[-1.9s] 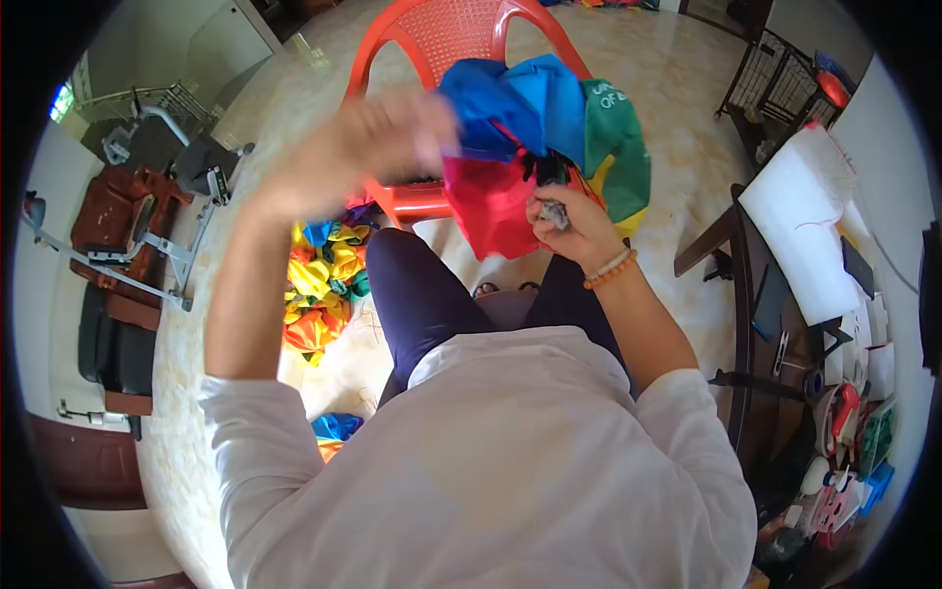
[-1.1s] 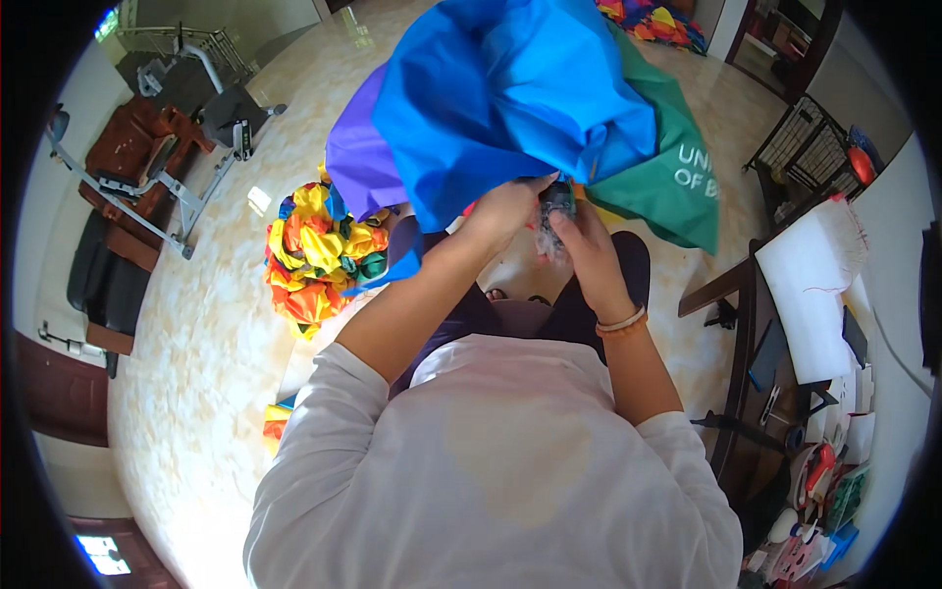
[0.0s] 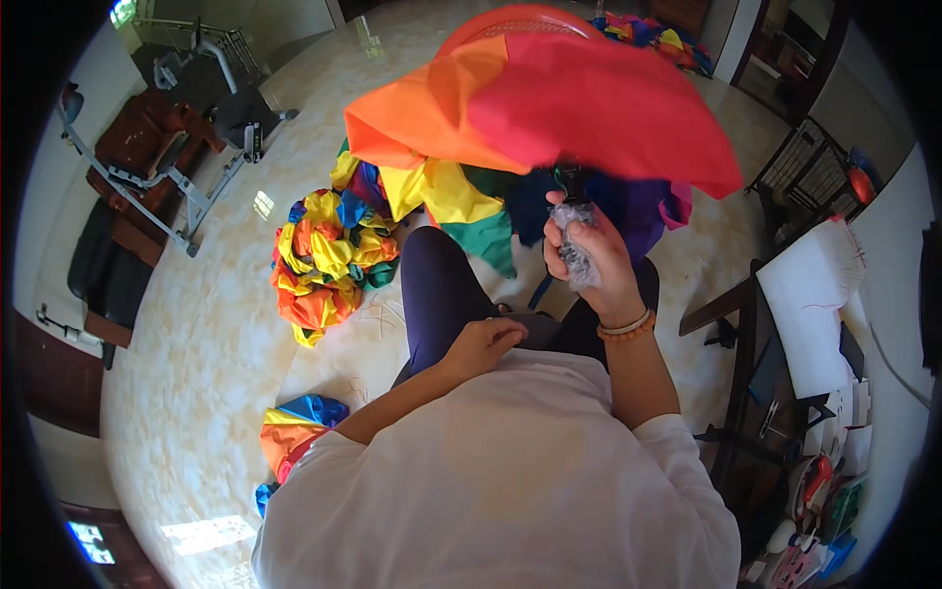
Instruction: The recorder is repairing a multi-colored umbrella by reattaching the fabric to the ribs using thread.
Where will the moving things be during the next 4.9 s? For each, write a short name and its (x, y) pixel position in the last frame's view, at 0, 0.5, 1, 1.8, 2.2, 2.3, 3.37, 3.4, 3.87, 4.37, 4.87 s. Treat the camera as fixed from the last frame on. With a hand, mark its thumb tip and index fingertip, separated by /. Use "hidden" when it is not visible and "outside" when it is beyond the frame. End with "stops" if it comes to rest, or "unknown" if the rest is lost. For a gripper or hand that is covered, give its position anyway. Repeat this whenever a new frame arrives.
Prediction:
rainbow umbrella: (545, 133) (568, 129) outside (514, 104) (553, 121) (558, 120) (555, 109) (549, 110) (534, 163) (512, 239) (519, 237)
small metal thread snips: (770, 420) (770, 420) (770, 420) (770, 420) (770, 420) hidden hidden hidden hidden (498, 385) (499, 322)
left hand: (514, 340)/(519, 338) (516, 343)/(522, 342) (504, 325)/(505, 305) (496, 276)/(496, 269) (501, 291)/(503, 289) (494, 294)/(505, 311) (534, 355)/(545, 333) (525, 355)/(534, 333) (538, 355)/(545, 350) (524, 342)/(524, 333) (560, 252)/(554, 251)
right hand: (572, 228)/(551, 210) (561, 249)/(550, 224) (745, 4)/outside (660, 69)/(665, 53) (787, 353)/(795, 349) (790, 402)/(788, 405) (843, 266)/(844, 266) (845, 270)/(846, 272) (857, 273)/(855, 279) (777, 232)/(768, 218) (586, 229)/(578, 231)

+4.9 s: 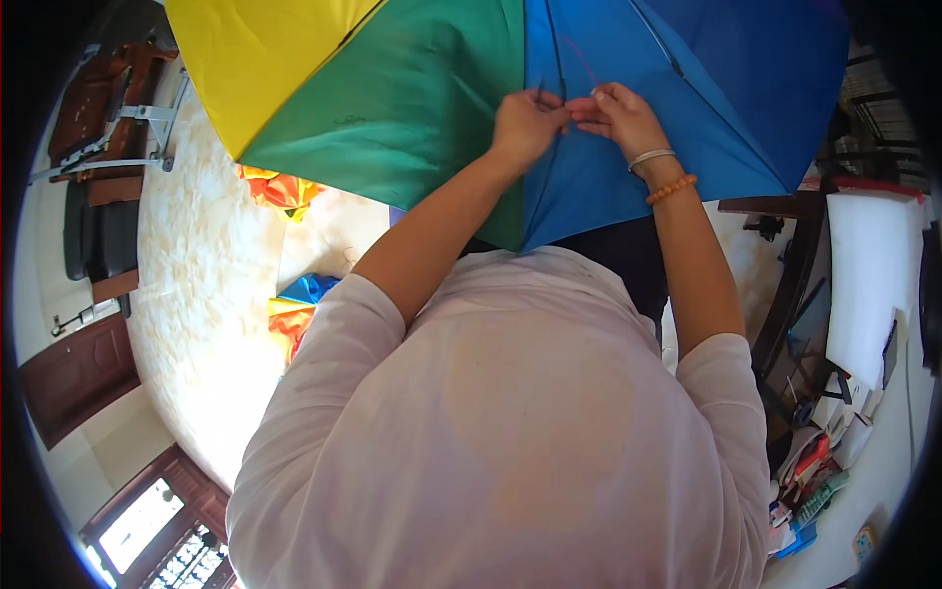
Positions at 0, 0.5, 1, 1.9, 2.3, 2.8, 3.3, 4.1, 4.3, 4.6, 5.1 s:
rainbow umbrella: (508, 96) (507, 53) outside outside outside outside outside outside stops
small metal thread snips: (500, 170) (500, 95) (499, 25) (479, 19) (478, 21) (486, 15) (475, 21) (470, 19) (480, 17) (490, 23) (476, 25)
needle with red thread: (592, 88) (621, 84) (589, 28) (524, 2) (525, 2) outside outside outside outside outside outside
left hand: (564, 117)/(556, 114) (536, 115)/(529, 106) (515, 23)/(508, 20) (503, 2)/outside (503, 1)/outside outside outside outside outside/(510, 0) (525, 5)/(508, 1) (512, 4)/outside
right hand: (601, 92)/(590, 92) (617, 90)/(609, 92) (595, 31)/(592, 35) (537, 7)/(533, 2) (539, 6)/(534, 2) outside outside outside outside outside outside

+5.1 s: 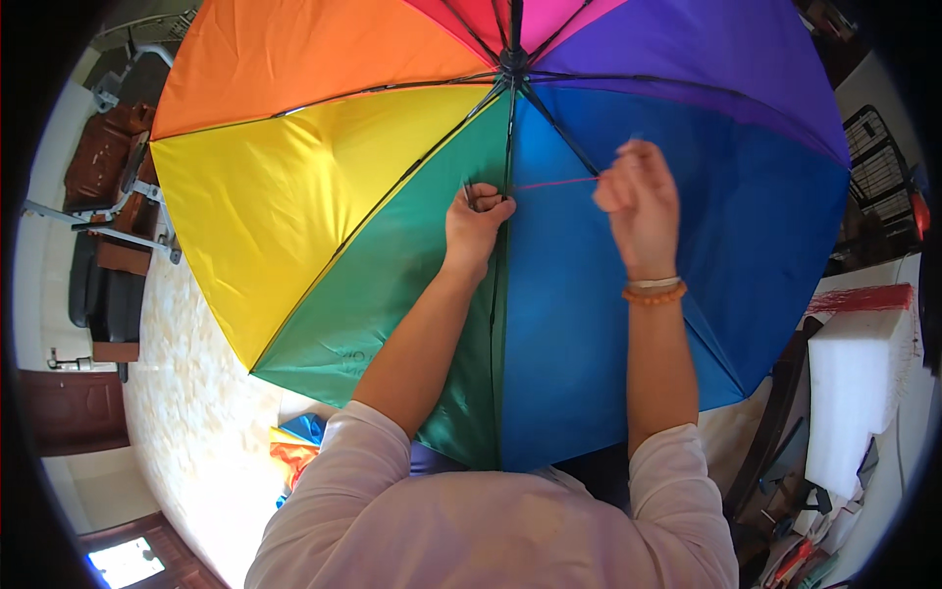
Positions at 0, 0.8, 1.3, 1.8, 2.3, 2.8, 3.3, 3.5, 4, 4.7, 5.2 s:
small metal thread snips: (469, 194) (480, 186) (469, 191) (448, 187) (457, 189) (473, 187) (473, 194) (479, 193) (481, 192) (487, 195) (478, 193)
needle with red thread: (631, 141) (520, 189) (511, 189) (530, 174) (549, 175) (519, 189) (630, 151) (626, 150) (563, 165) (614, 165) (521, 189)
left hand: (504, 201)/(492, 192) (497, 191)/(506, 187) (495, 189)/(504, 189) (476, 180)/(485, 185) (482, 182)/(489, 185) (505, 191)/(506, 196) (514, 204)/(503, 193) (517, 203)/(508, 193) (514, 205)/(510, 194) (517, 206)/(509, 192) (509, 204)/(507, 189)
right hand: (631, 158)/(625, 147) (529, 202)/(529, 196) (525, 202)/(522, 196) (535, 186)/(531, 168) (556, 183)/(549, 162) (539, 186)/(533, 181) (624, 156)/(614, 155) (628, 160)/(617, 145) (562, 177)/(547, 174) (630, 160)/(611, 148) (532, 195)/(529, 186)

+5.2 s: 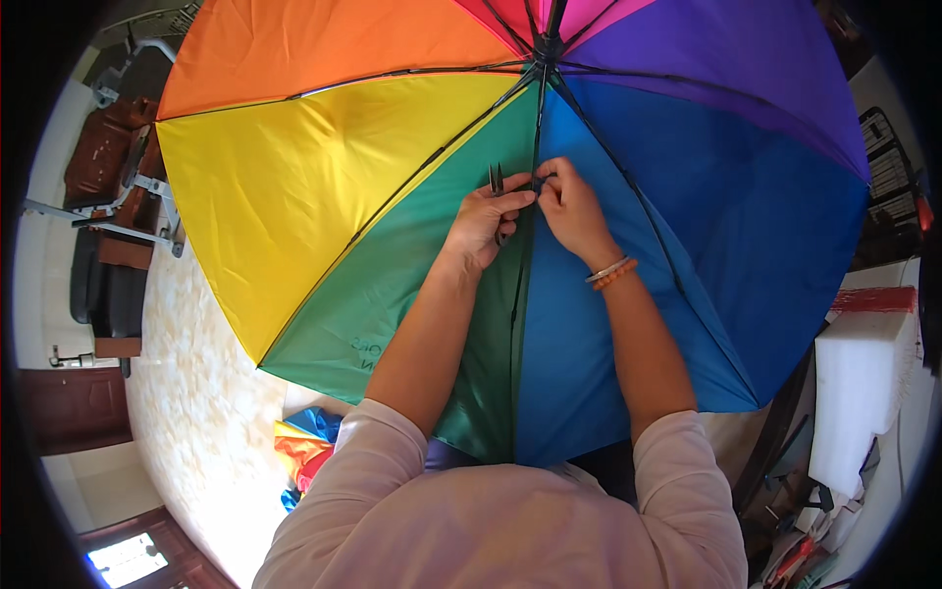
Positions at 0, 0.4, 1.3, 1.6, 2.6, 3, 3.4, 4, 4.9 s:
needle with red thread: (540, 180) (538, 177) (566, 162) (572, 173) (591, 164) (553, 180) (544, 192) stops
right hand: (552, 186)/(548, 177) (544, 185)/(544, 182) (573, 174)/(568, 167) (579, 179)/(577, 169) (587, 178)/(581, 178) (559, 191)/(557, 180) (550, 206)/(545, 191) (556, 202)/(549, 187) (549, 195)/(544, 186)

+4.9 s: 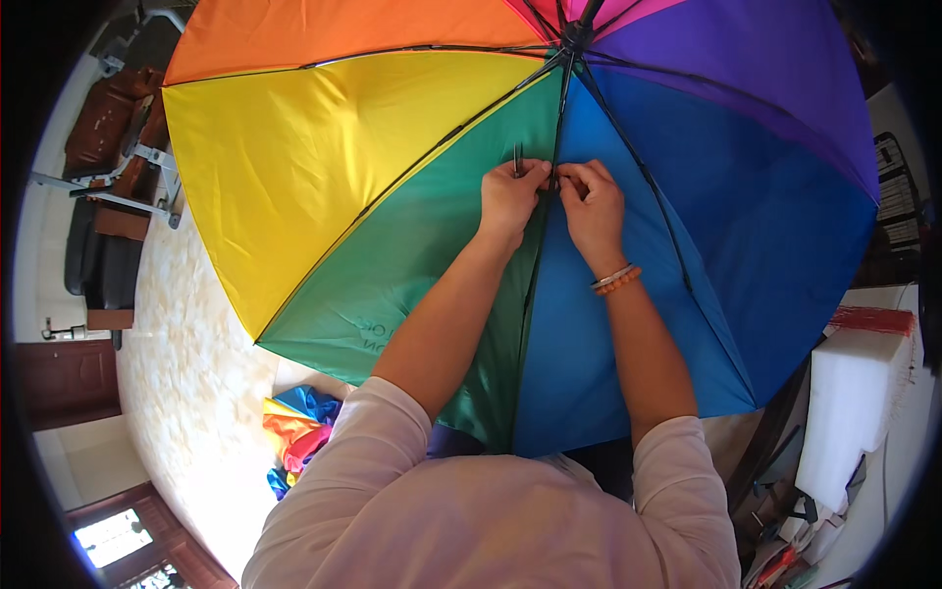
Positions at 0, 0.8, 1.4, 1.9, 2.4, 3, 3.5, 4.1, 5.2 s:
rainbow umbrella: (537, 159) (538, 158) (538, 160) (537, 159) (539, 160) (540, 158) (545, 152) (540, 149) (547, 141)
small metal thread snips: (518, 162) (525, 166) (517, 166) (521, 167) (521, 167) (521, 163) (519, 157) (535, 156) (544, 163)
needle with red thread: (556, 175) (558, 177) (556, 179) (559, 179) (558, 179) (561, 173) (553, 138) (613, 109) (594, 120)
right hand: (565, 185)/(560, 176) (568, 194)/(562, 180) (569, 192)/(562, 180) (570, 193)/(563, 181) (569, 193)/(563, 180) (567, 182)/(562, 177) (557, 149)/(556, 143) (620, 113)/(610, 108) (611, 106)/(609, 109)

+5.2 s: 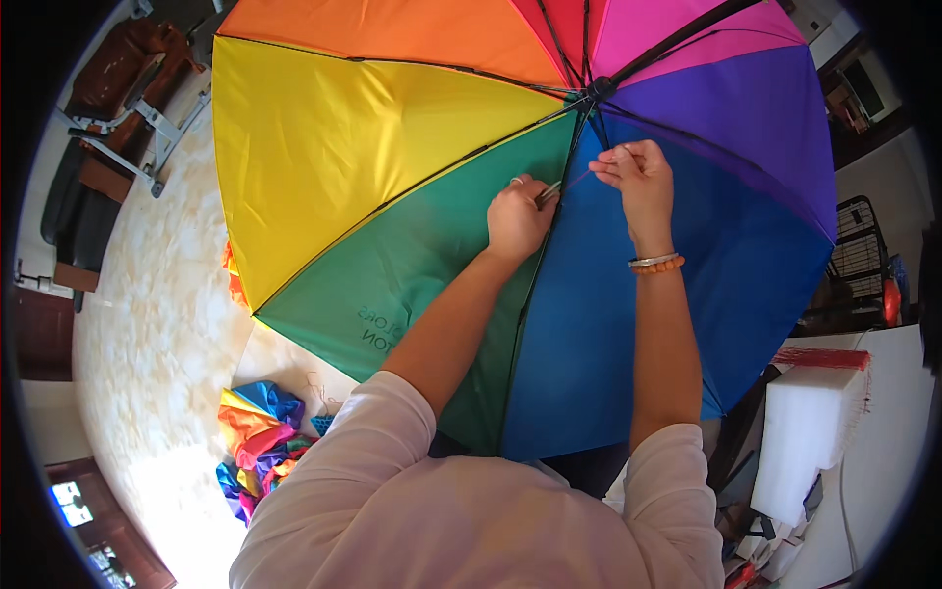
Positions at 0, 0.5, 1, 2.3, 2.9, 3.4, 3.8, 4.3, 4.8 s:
small metal thread snips: (546, 193) (547, 190) (520, 177) (550, 186) (511, 186) hidden hidden hidden hidden
needle with red thread: (601, 162) (589, 157) (639, 151) (578, 123) (446, 113) (441, 108) (449, 127) (457, 149) (442, 147)
left hand: (551, 199)/(549, 200) (552, 197)/(552, 189) (554, 183)/(553, 180) (556, 195)/(554, 194) (531, 194)/(525, 185) (530, 208)/(534, 188) stops
right hand: (617, 152)/(615, 155) (606, 154)/(602, 153) (646, 149)/(638, 140) (579, 120)/(573, 120) (449, 142)/(450, 136) (447, 143)/(449, 136) (452, 158)/(457, 154) (468, 180)/(470, 176) (452, 178)/(455, 171)

